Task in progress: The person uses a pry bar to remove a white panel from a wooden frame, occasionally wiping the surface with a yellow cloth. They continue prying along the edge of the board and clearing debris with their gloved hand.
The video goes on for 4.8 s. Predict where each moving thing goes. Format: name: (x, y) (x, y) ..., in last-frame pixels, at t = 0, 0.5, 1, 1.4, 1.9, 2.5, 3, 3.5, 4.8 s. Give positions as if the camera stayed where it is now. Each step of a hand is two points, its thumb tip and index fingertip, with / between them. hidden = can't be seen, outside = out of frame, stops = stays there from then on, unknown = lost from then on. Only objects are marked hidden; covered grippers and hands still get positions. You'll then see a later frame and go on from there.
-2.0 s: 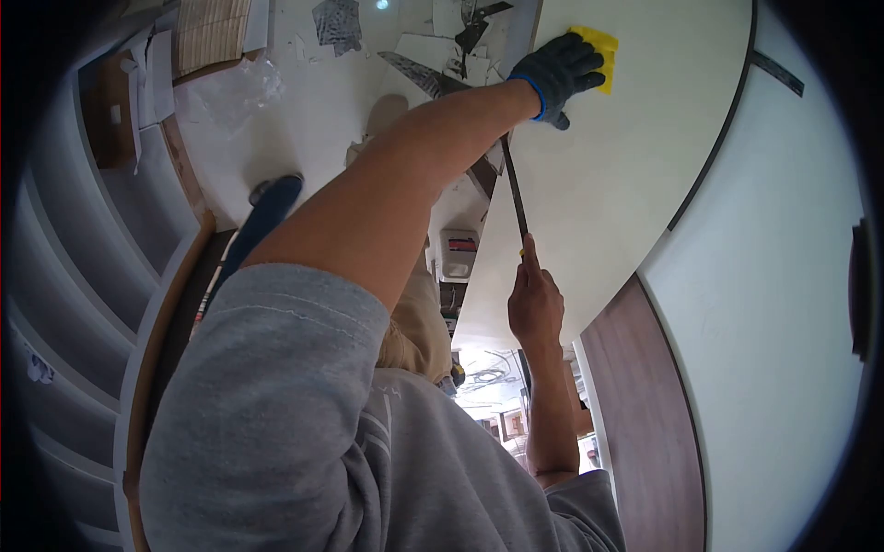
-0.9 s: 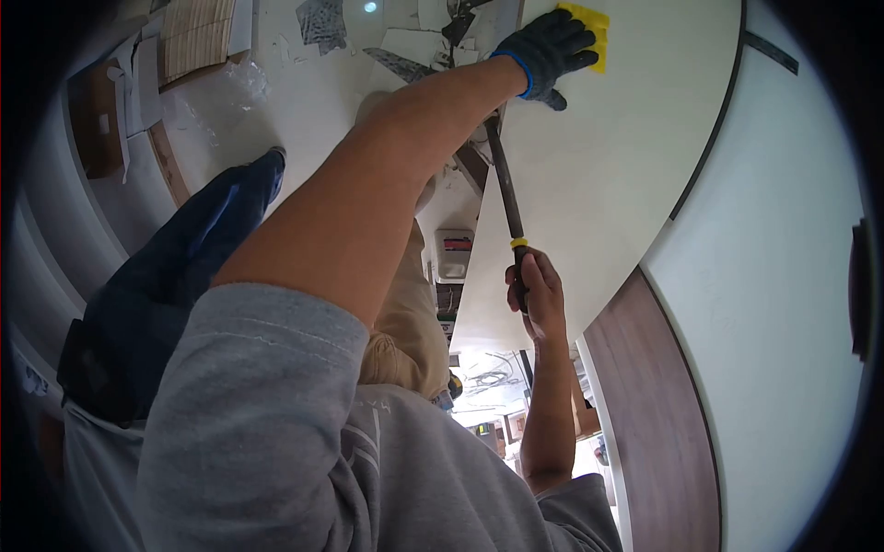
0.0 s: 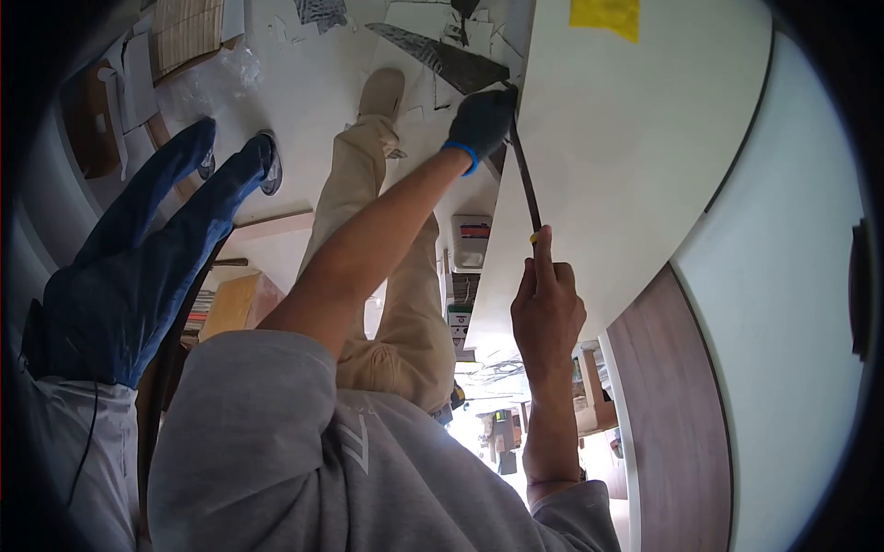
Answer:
metal file with yellow and black handle: (533, 207) (534, 204) (519, 192) (526, 174) (550, 210) (505, 197) (507, 218) (517, 241) (518, 264)
left hand: (512, 100)/(509, 100) (503, 109)/(511, 106) (495, 115)/(496, 111) (509, 91)/(507, 92) (506, 111)/(513, 113) (489, 129)/(488, 128) (493, 144)/(492, 139) (494, 164)/(494, 162) (490, 188)/(493, 180)
right hand: (528, 261)/(541, 225) (537, 254)/(546, 221) (526, 235)/(530, 204) (536, 219)/(542, 185) (551, 266)/(554, 230) (510, 242)/(513, 218) (513, 269)/(515, 242) (516, 291)/(522, 266) (515, 309)/(519, 286)

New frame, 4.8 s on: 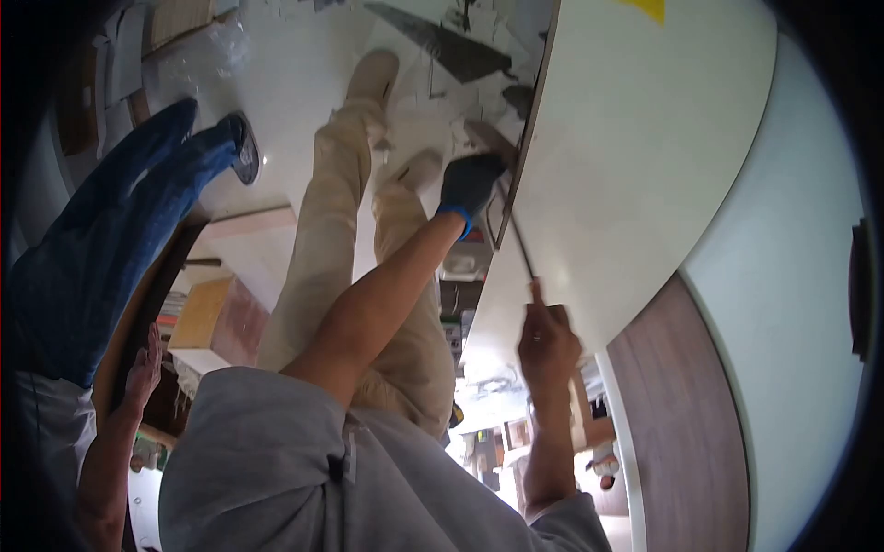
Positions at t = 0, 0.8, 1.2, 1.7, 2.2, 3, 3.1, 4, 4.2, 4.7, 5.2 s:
metal file with yellow and black handle: (526, 258) (567, 204) (555, 212) (631, 69) (573, 31) (581, 81) (618, 63) (518, 256) (525, 280) (569, 326) (569, 341)
large white panel: (635, 124) (635, 124) (635, 124) (635, 124) (635, 124) (635, 124) (635, 124) (635, 124) (635, 124) (651, 98) (611, 183)
left hand: (492, 173)/(495, 166) (521, 111)/(521, 114) (515, 118)/(518, 123) outside outside (534, 22)/(535, 29) (546, 10)/(546, 19) (497, 172)/(495, 159) (522, 153)/(516, 143) (581, 101)/(551, 85) (567, 88)/(530, 68)
right hand: (525, 310)/(531, 281) (566, 263)/(573, 228) (573, 266)/(576, 236) (651, 101)/(647, 73) (616, 16)/(608, 7) (621, 85)/(616, 67) (654, 78)/(648, 57) (536, 294)/(539, 274) (531, 330)/(539, 313) (534, 360)/(539, 358) (532, 359)/(542, 361)

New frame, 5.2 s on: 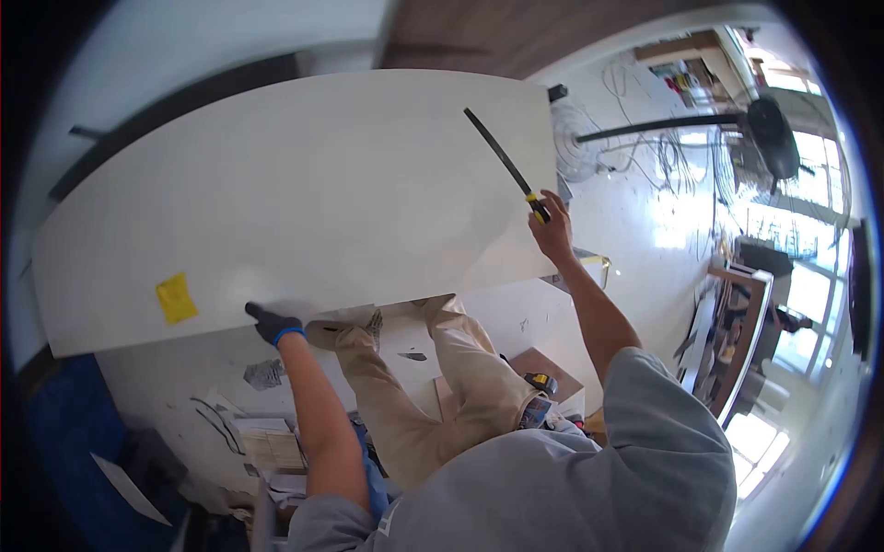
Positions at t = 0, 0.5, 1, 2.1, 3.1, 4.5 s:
metal file with yellow and black handle: (508, 166) (538, 167) (562, 169) (253, 352) (285, 335) (319, 323)
large white panel: (311, 200) (302, 210) (256, 210) (206, 242) stops
left hand: (256, 297)/(262, 304) (277, 300)/(264, 289) (231, 315)/(247, 318) (250, 352)/(256, 340) (264, 339)/(269, 323) (302, 324)/(283, 321)
right hand: (532, 216)/(537, 199) (545, 204)/(553, 203) (545, 199)/(556, 196) (280, 348)/(259, 337) (298, 358)/(285, 350) (344, 339)/(324, 337)

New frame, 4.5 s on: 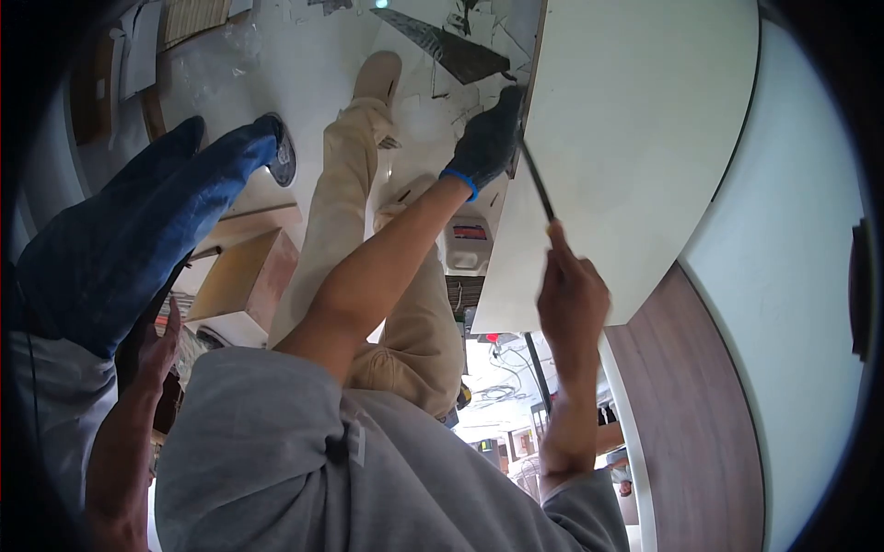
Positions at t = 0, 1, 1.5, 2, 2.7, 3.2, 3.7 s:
metal file with yellow and black handle: (543, 196) (561, 192) (511, 210) (538, 275) (639, 171) (649, 150) (650, 151)
yellow cloth: outside outside outside outside outside outside (514, 205)
left hand: (509, 131)/(513, 99) (527, 108)/(524, 86) (502, 140)/(505, 121) (559, 124)/(532, 120) (453, 91)/(454, 104) outside (513, 199)/(553, 176)
right hand: (548, 258)/(551, 225) (556, 251)/(561, 217) (524, 253)/(528, 227) (542, 346)/(554, 330) (619, 207)/(614, 203) (622, 180)/(629, 183) (629, 176)/(627, 179)

